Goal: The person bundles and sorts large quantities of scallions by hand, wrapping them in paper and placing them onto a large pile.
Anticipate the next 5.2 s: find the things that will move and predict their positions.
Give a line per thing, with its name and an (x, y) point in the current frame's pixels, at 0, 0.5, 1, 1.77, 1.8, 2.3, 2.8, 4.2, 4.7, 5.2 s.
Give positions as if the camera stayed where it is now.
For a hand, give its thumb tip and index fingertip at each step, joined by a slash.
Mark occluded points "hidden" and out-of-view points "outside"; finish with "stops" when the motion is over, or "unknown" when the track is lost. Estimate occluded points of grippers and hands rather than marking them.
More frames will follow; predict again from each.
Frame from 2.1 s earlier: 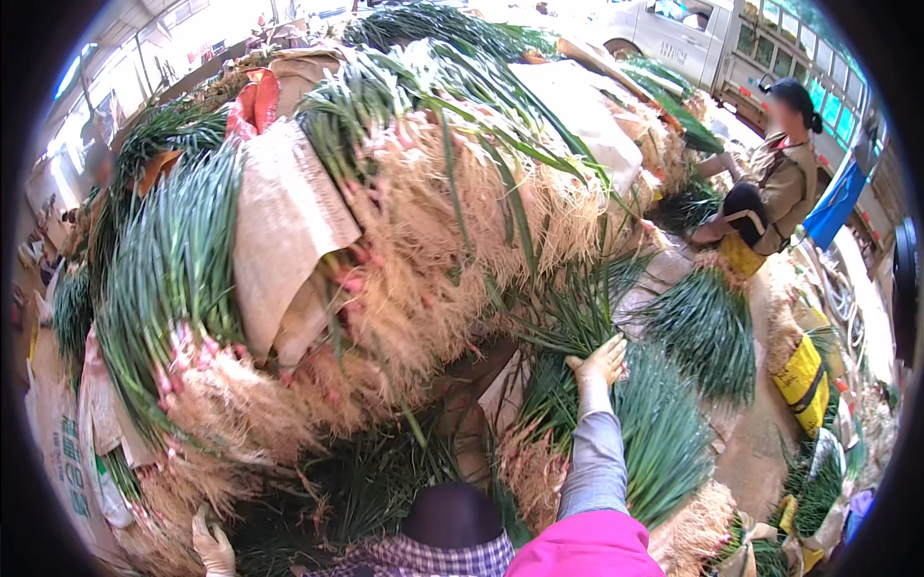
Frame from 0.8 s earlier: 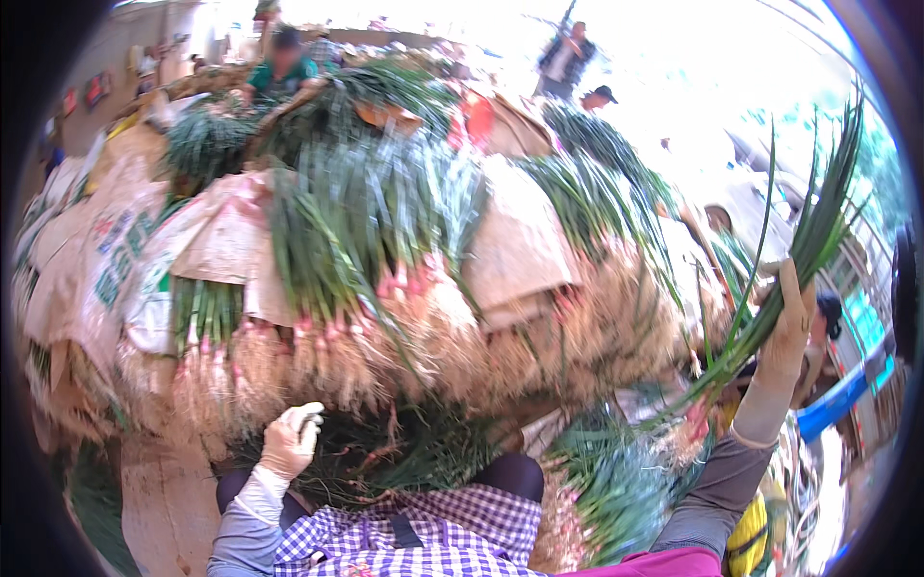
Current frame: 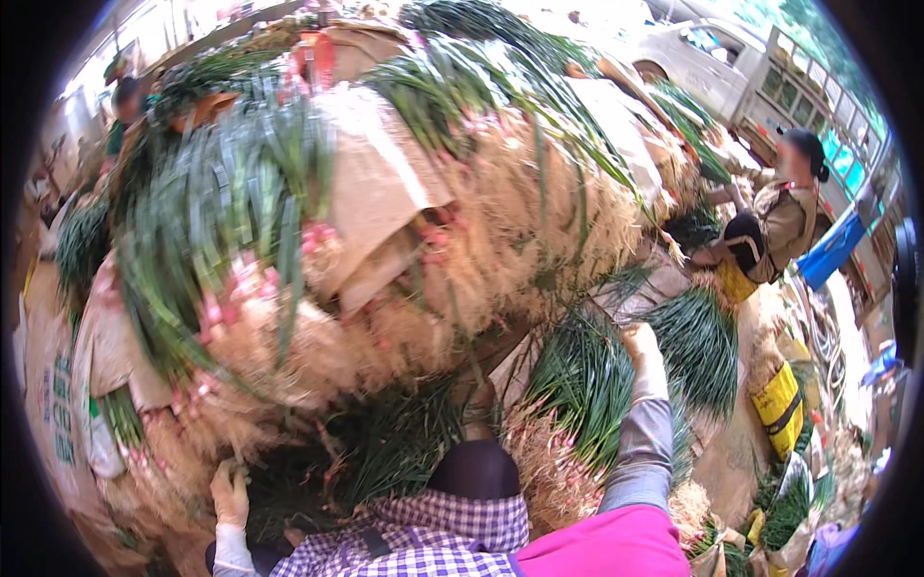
handful of long scallions: (300, 195) (300, 195) (300, 195) (237, 200) (237, 198) (147, 266) (147, 266) hidden hidden hidden
single scallion with pink bulb: hidden hidden hidden hidden hidden hidden hidden (115, 298) (112, 465) (116, 474)
thick bunch of scallions: hidden hidden hidden hidden hidden hidden (189, 247) (213, 255) (180, 393) (225, 359)
left hand: (236, 472)/(238, 461) (271, 491)/(272, 485) (290, 483)/(288, 470) (255, 403)/(213, 366) (252, 393)/(218, 355) (191, 463)/(166, 437) (226, 489)/(214, 472) outside (214, 498)/(215, 477) (204, 478)/(209, 463)
right hand: (623, 333)/(621, 334) (576, 325)/(576, 319) (484, 390)/(480, 387) (267, 323)/(300, 259) (260, 312)/(305, 258) (258, 358)/(244, 336) (213, 262)/(226, 269) (233, 297)/(233, 298) (214, 451)/(215, 439) (241, 420)/(236, 394)

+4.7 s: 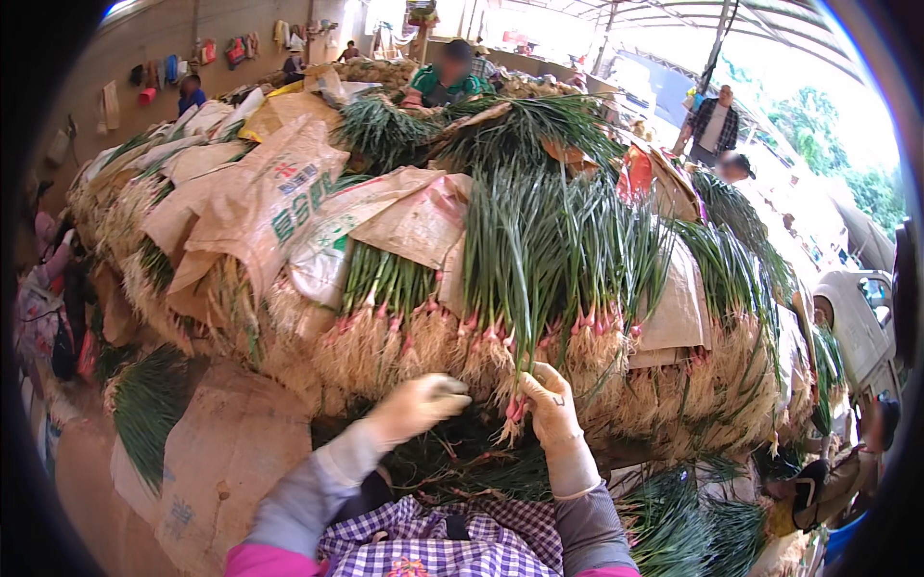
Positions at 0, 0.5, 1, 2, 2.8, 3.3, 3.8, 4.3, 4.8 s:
single scallion with pink bulb: (523, 320) (440, 323) (391, 278) (371, 253) stops
thick bunch of scallions: (531, 325) (603, 335) (623, 319) (510, 307) (472, 321) (444, 336) (444, 332) (390, 318) (403, 323)
left hand: (456, 401)/(458, 389) (452, 382)/(467, 377) (422, 351)/(432, 344) (484, 347)/(485, 333) (456, 377)/(474, 371) (441, 380)/(461, 377) (436, 382)/(446, 385) (412, 350)/(423, 334) (426, 366)/(434, 357)
right hand: (525, 374)/(518, 368) (577, 371)/(572, 356) (600, 350)/(591, 342) (507, 331)/(500, 328) (491, 354)/(479, 356) (492, 372)/(504, 368) (503, 352)/(505, 351) (520, 298)/(531, 293) (571, 290)/(562, 292)

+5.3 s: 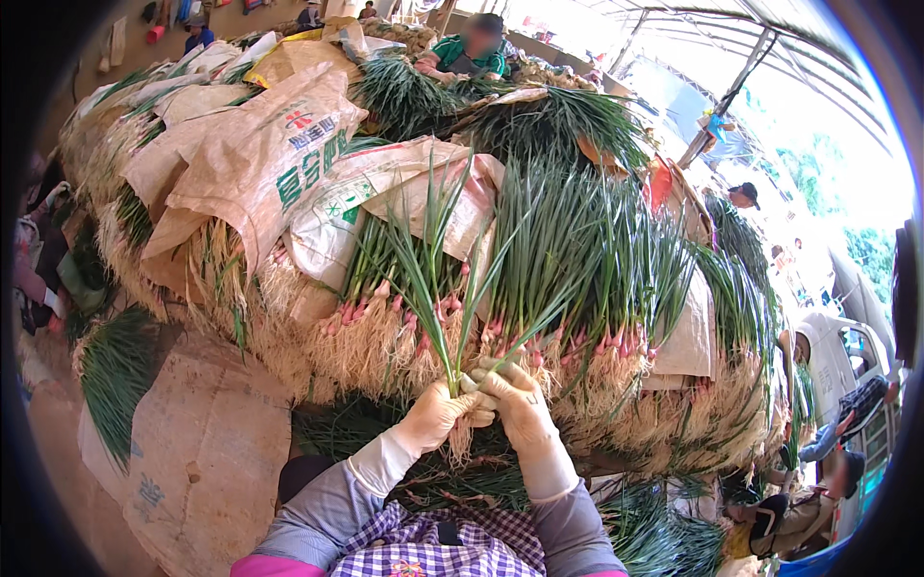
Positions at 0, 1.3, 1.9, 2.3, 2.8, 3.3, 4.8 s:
thick bunch of scallions: (450, 339) (427, 330) (434, 327) (418, 327) (416, 326) (406, 326) (416, 325)
left hand: (475, 393)/(474, 394) (451, 384)/(457, 382) (480, 390)/(495, 393) (445, 385)/(448, 381) (433, 370)/(452, 355) (429, 370)/(445, 351) (439, 372)/(447, 376)
right hand: (493, 370)/(484, 365) (514, 357)/(513, 357) (569, 342)/(567, 351) (513, 388)/(516, 382) (589, 317)/(595, 315) (594, 281)/(587, 282) (459, 346)/(469, 362)

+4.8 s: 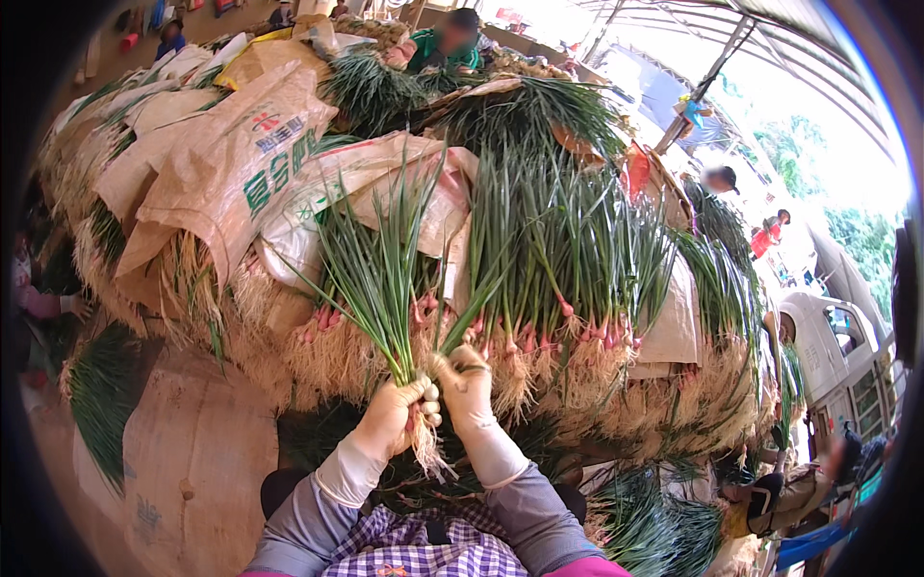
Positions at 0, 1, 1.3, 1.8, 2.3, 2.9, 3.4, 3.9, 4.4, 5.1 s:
thick bunch of scallions: (394, 329) (412, 334) (403, 336) (388, 323) (375, 321) (394, 320) (396, 325) (386, 318) (390, 323) (383, 326)
left hand: (421, 376)/(429, 379) (448, 394)/(457, 393) (436, 383)/(442, 388) (424, 374)/(432, 360) (413, 376)/(427, 367) (430, 382)/(439, 380) (423, 387)/(431, 394) (419, 379)/(429, 372) (414, 373)/(420, 370) (411, 387)/(417, 355)
right hand: (440, 348)/(451, 363) (483, 360)/(487, 357) (446, 360)/(449, 367) (493, 331)/(505, 319) (487, 312)/(494, 309) (468, 342)/(455, 332) (458, 329)/(457, 336) (515, 276)/(521, 271) (440, 338)/(442, 352) (575, 251)/(570, 259)

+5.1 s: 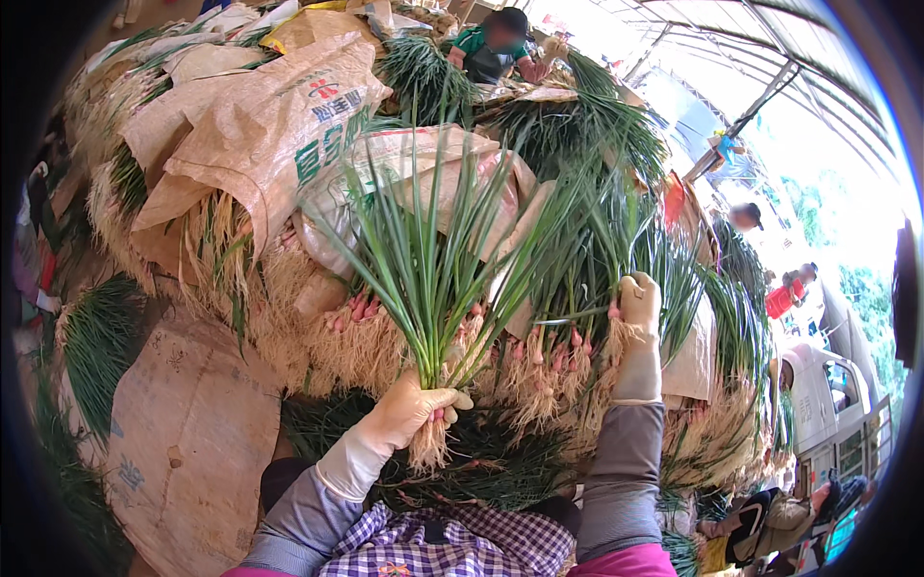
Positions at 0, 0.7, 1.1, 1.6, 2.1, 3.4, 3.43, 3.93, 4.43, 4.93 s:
thick bunch of scallions: (430, 325) (443, 328) (525, 382) (702, 541) hidden hidden hidden hidden hidden hidden
small bunch of scallions: hidden hidden hidden hidden hidden (542, 367) (550, 367) (541, 328) (533, 340) (530, 359)
left hand: (452, 393)/(460, 359) (455, 404)/(460, 374) (546, 473)/(548, 472) (594, 501)/(596, 480) (530, 433)/(529, 429) (522, 440)/(533, 447) (524, 440)/(535, 448) (522, 399)/(541, 391) (527, 419)/(542, 422) (536, 431)/(539, 433)
right hand: (626, 278)/(618, 285) (505, 386)/(495, 384) (567, 471)/(567, 427) (669, 546)/(673, 543) (657, 462)/(662, 452) (547, 435)/(525, 437) (548, 432)/(525, 434) (652, 357)/(655, 349) (649, 334)/(653, 331) (585, 397)/(575, 403)

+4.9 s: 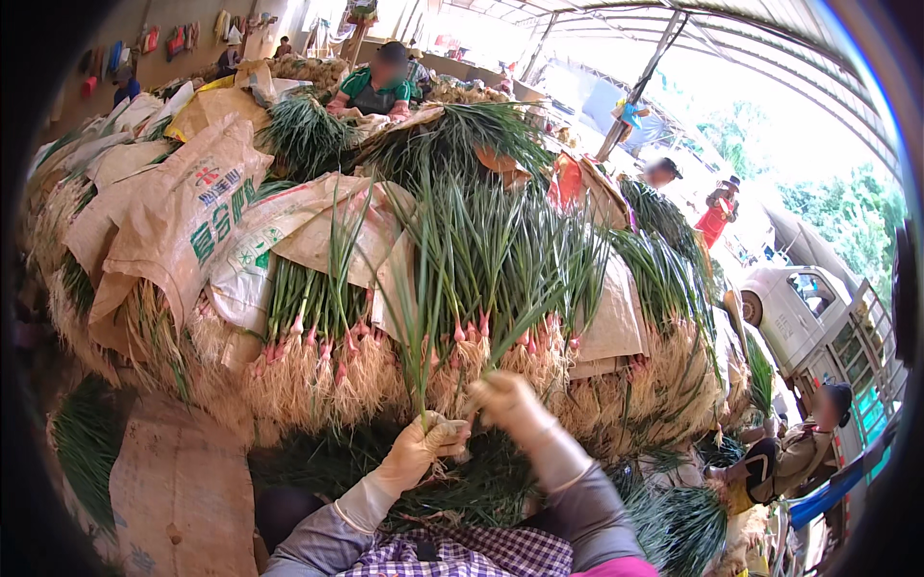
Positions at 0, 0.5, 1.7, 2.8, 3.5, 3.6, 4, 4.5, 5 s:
small bunch of scallions: (417, 361) (395, 357) (393, 368) (395, 370) (364, 356) (380, 352) (363, 344) (377, 351) (372, 345)
loose scallion leaf: hidden hidden hidden hidden hidden hidden (552, 272) (595, 247) hidden
left hand: (444, 424)/(450, 426) (402, 415)/(399, 409) (419, 431)/(413, 434) (410, 433)/(408, 433) (382, 414)/(386, 412) (392, 414)/(395, 410) (385, 408)/(385, 398) stops
right hand: (478, 382)/(475, 390) (471, 368)/(470, 366) (425, 412)/(422, 405) (416, 404)/(410, 407) (509, 351)/(502, 354) (549, 329)/(545, 329) (568, 282)/(560, 283) (596, 278)/(599, 283) (522, 405)/(519, 406)

